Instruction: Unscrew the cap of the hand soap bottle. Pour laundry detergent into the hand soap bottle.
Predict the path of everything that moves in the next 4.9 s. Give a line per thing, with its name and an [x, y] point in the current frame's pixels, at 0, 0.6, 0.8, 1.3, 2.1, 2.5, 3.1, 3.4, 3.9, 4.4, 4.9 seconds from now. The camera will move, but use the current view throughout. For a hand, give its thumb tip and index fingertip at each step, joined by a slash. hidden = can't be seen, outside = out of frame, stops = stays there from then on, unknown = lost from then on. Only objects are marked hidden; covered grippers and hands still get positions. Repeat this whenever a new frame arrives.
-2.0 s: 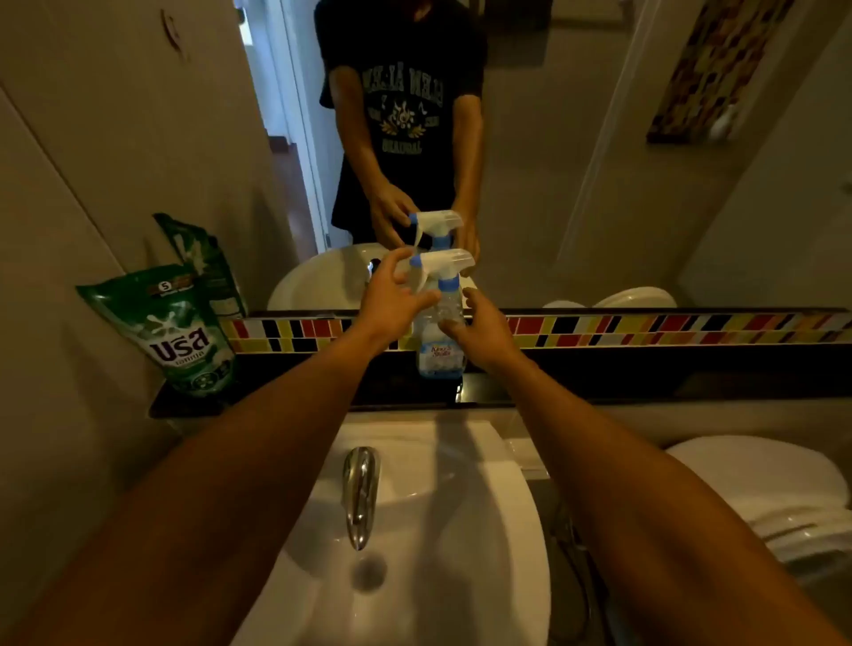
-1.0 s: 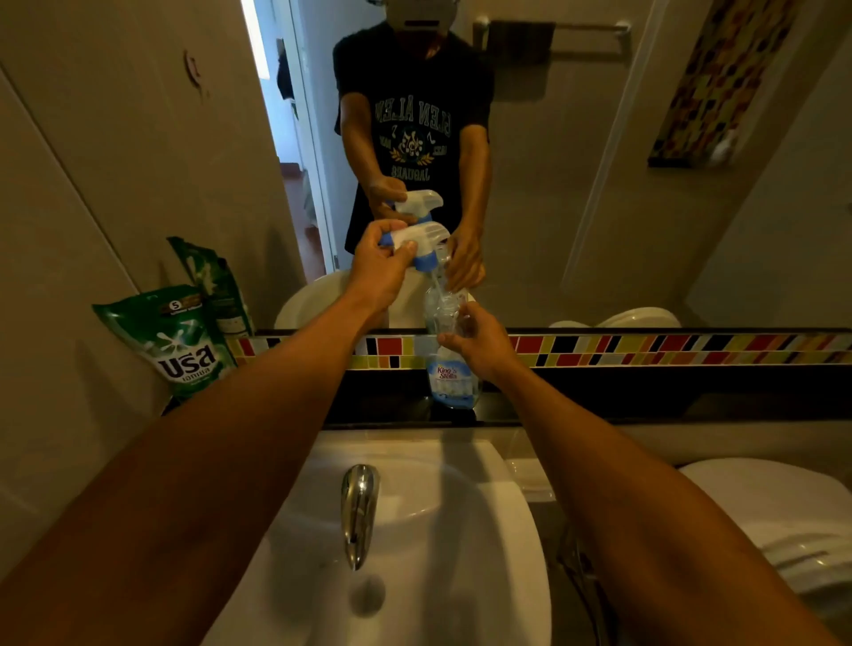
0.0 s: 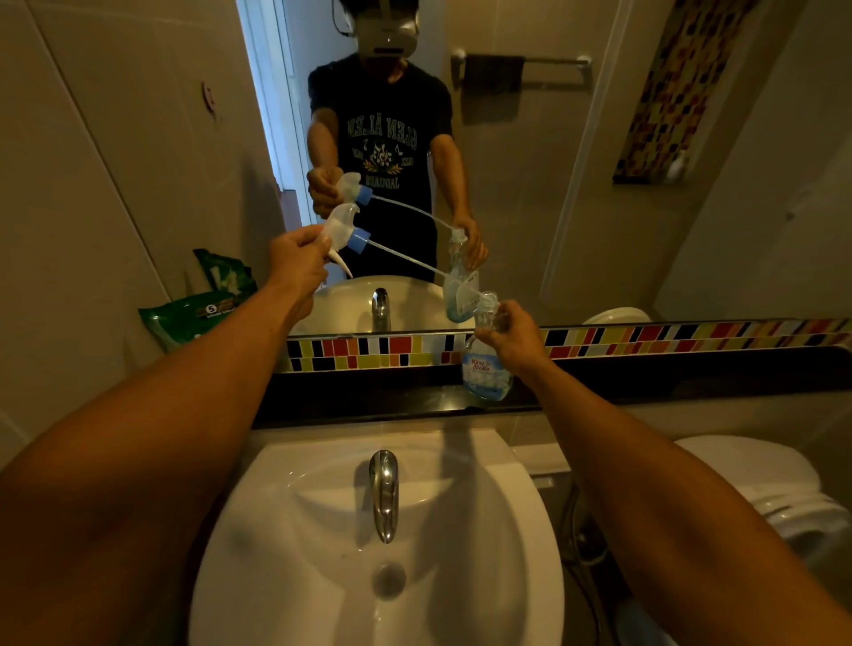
clear plastic bottle with blue label: [486, 356] [469, 352] [454, 358] [411, 357] stops
white and blue spray nozzle with tube: [342, 230] [318, 292] [321, 330] [346, 372] [347, 378] [344, 378] [344, 378] [344, 378] [344, 378] hidden hidden
green laundry detergent pouch: [196, 328] [196, 328] [196, 328] [196, 328] [196, 328] [196, 328] [206, 350] [211, 349] [222, 350] [293, 354] [360, 333]
left hand: [327, 237]/[330, 228] [309, 311]/[314, 313] [314, 344]/[320, 344] [340, 388]/[342, 387] [339, 392]/[339, 392] [302, 380]/[294, 374] [181, 363]/[165, 349] [165, 352]/[163, 339] [175, 354]/[181, 352] [246, 330]/[254, 330] [317, 296]/[325, 295]
right hand: [476, 329]/[487, 316] [469, 328]/[479, 313] [451, 337]/[458, 321] [412, 336]/[413, 319] [413, 351]/[416, 324] [397, 352]/[409, 334] [265, 349]/[264, 334] [251, 340]/[246, 329] [261, 342]/[254, 342] [332, 352]/[325, 354] [354, 377]/[392, 328]

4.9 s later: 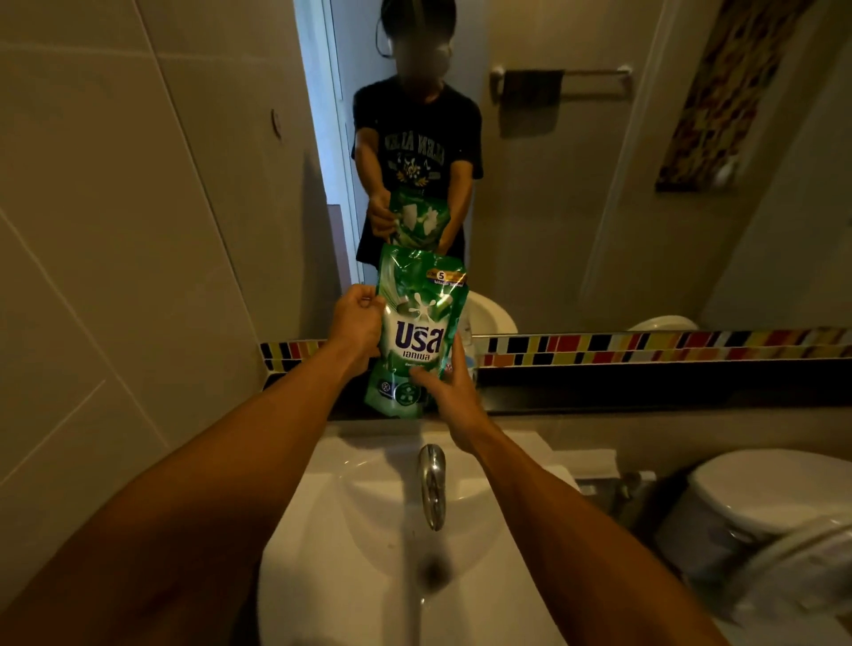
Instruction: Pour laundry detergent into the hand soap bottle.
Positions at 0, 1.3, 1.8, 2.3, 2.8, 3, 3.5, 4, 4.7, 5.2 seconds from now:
green laundry detergent pouch: [417, 330] [406, 331] [404, 328] [403, 326] [404, 325] [404, 322] [402, 321] [402, 319] stops
left hand: [380, 297]/[387, 295] [390, 295]/[393, 273] [391, 292]/[395, 271] [397, 288]/[398, 268] [397, 285]/[399, 265] [397, 284]/[399, 263] [395, 283]/[398, 261] [397, 280]/[399, 259] stops
right hand: [411, 371]/[444, 327] [405, 365]/[441, 331] [404, 362]/[439, 330] [401, 359]/[434, 329] [400, 355]/[438, 325] [401, 354]/[439, 323] [399, 353]/[436, 322] [397, 350]/[428, 324] stops

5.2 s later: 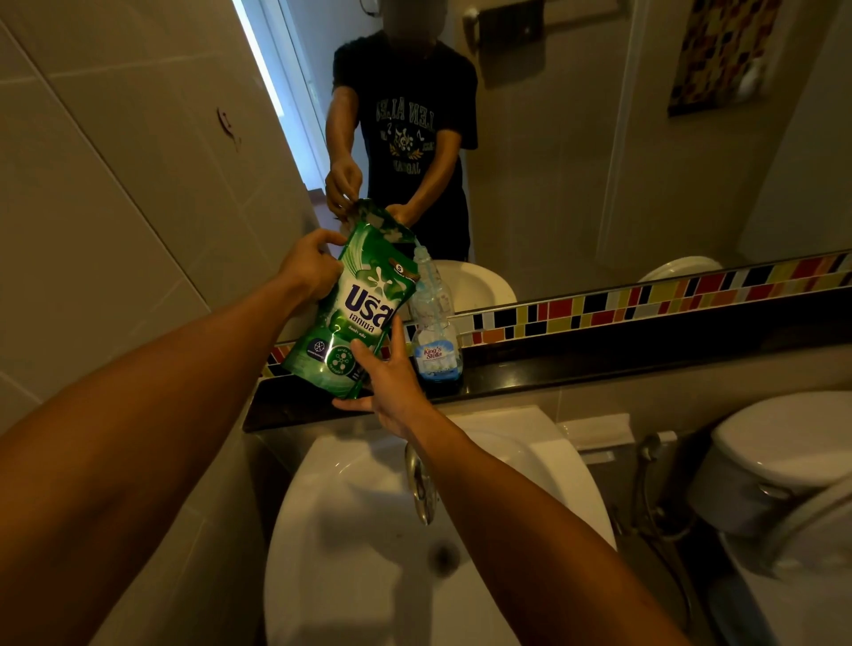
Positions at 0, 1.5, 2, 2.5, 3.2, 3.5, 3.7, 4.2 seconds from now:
green laundry detergent pouch: [359, 308] [356, 305] [356, 304] [355, 304] [363, 311] [372, 322] [377, 332] [387, 349]
left hand: [341, 267]/[344, 243] [341, 261]/[344, 239] [343, 261]/[346, 237] [343, 260]/[346, 237] [342, 269]/[345, 245] [340, 290]/[339, 263] [342, 306]/[342, 289] [348, 340]/[352, 332]
right hand: [349, 346]/[382, 311] [347, 342]/[381, 309] [347, 340]/[381, 307] [345, 340]/[380, 307] [355, 345]/[384, 310] [365, 359]/[404, 320] [378, 372]/[413, 335] [423, 358]/[418, 355]

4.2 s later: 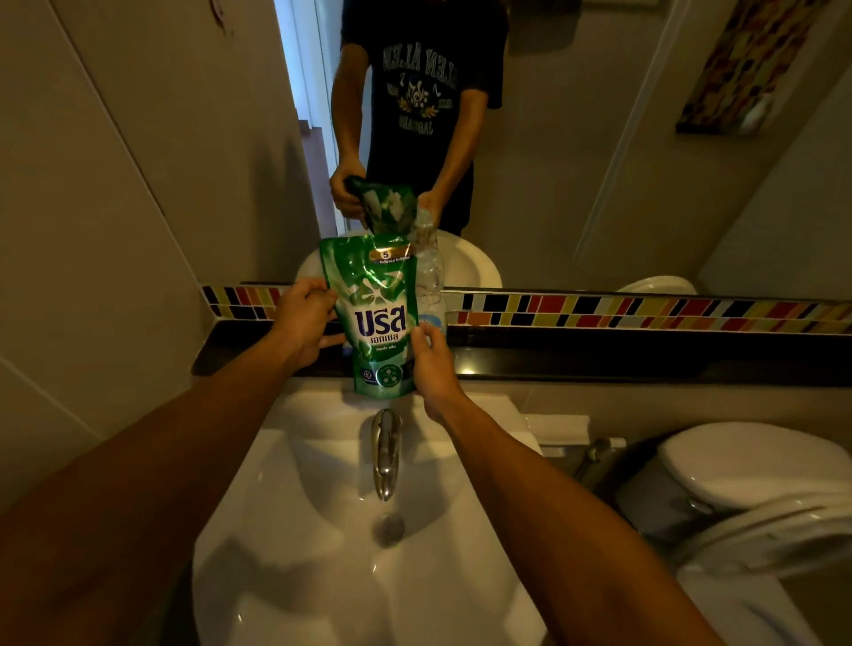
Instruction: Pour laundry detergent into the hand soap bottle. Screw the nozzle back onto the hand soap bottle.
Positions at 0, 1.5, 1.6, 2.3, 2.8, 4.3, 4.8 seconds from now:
clear plastic bottle with blue label: [430, 306] [430, 306] [430, 306] [430, 306] [421, 313] [483, 378] [469, 382]
white and blue spray nozzle with tube: [347, 346] [347, 346] [347, 346] [347, 346] [357, 332] [270, 235] [294, 226]
green laundry detergent pouch: [377, 314] [217, 297] [209, 289] stops
left hand: [334, 296]/[340, 289] [192, 306]/[175, 294] [202, 313]/[174, 306] [340, 342]/[314, 326] [367, 331]/[352, 327] [272, 244]/[264, 224] [299, 244]/[288, 206]
right hand: [412, 330]/[406, 326] [277, 325]/[283, 311] [285, 332]/[296, 318] [423, 336]/[448, 316] [416, 298]/[428, 272] [456, 350]/[471, 320] [436, 355]/[454, 314]

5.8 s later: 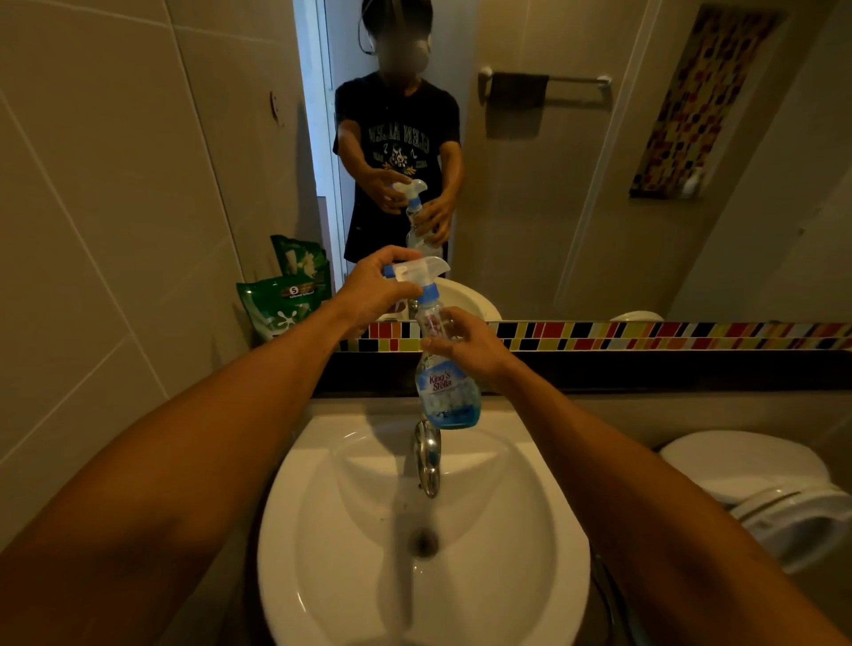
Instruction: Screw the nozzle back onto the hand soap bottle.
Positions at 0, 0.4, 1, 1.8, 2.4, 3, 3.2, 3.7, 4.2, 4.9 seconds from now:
clear plastic bottle with blue label: [445, 373] [435, 370] [426, 366] stops
white and blue spray nozzle with tube: [419, 274] [417, 264] [407, 256] stops
left hand: [423, 292]/[421, 257] [429, 284]/[417, 249] [416, 275]/[409, 240] [418, 274]/[408, 238] [406, 273]/[400, 237] [413, 273]/[398, 238] [407, 275]/[400, 238] [407, 273]/[399, 238] [408, 273]/[402, 238] [416, 272]/[399, 239]
right hand: [424, 339]/[429, 317] [418, 333]/[422, 312] [406, 327]/[413, 307] [408, 324]/[413, 306] [401, 325]/[406, 307] stops

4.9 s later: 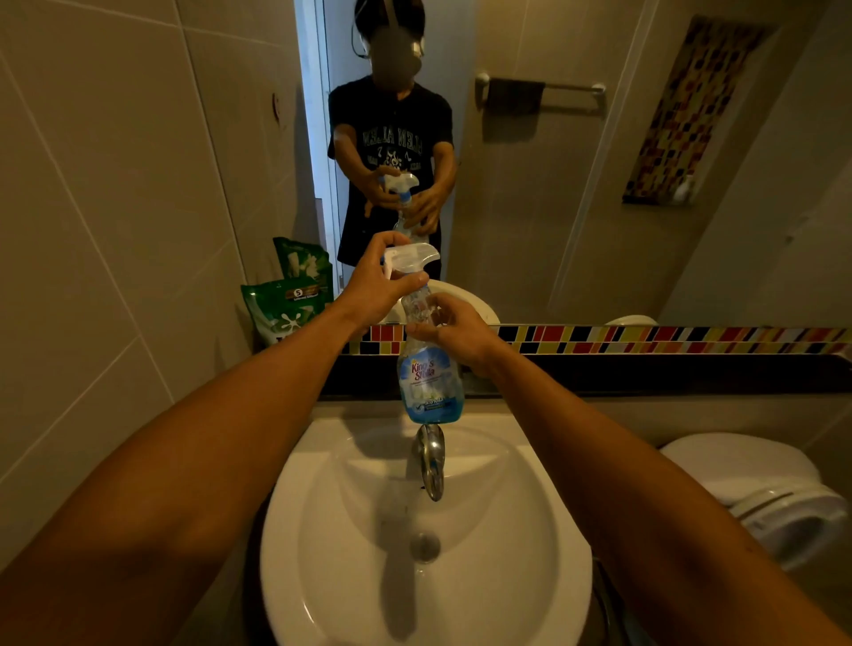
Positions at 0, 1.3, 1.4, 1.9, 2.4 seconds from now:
clear plastic bottle with blue label: [429, 365] [435, 377] [439, 374] [480, 346] [506, 337]
white and blue spray nozzle with tube: [411, 258] [430, 276] [435, 278] [480, 282] [505, 285]
left hand: [425, 276]/[408, 244] [440, 295]/[432, 261] [445, 298]/[437, 263] [448, 346]/[450, 336] [494, 353]/[494, 341]
right hand: [409, 325]/[415, 308] [431, 342]/[424, 324] [435, 344]/[431, 327] [473, 327]/[473, 309] [501, 323]/[502, 302]

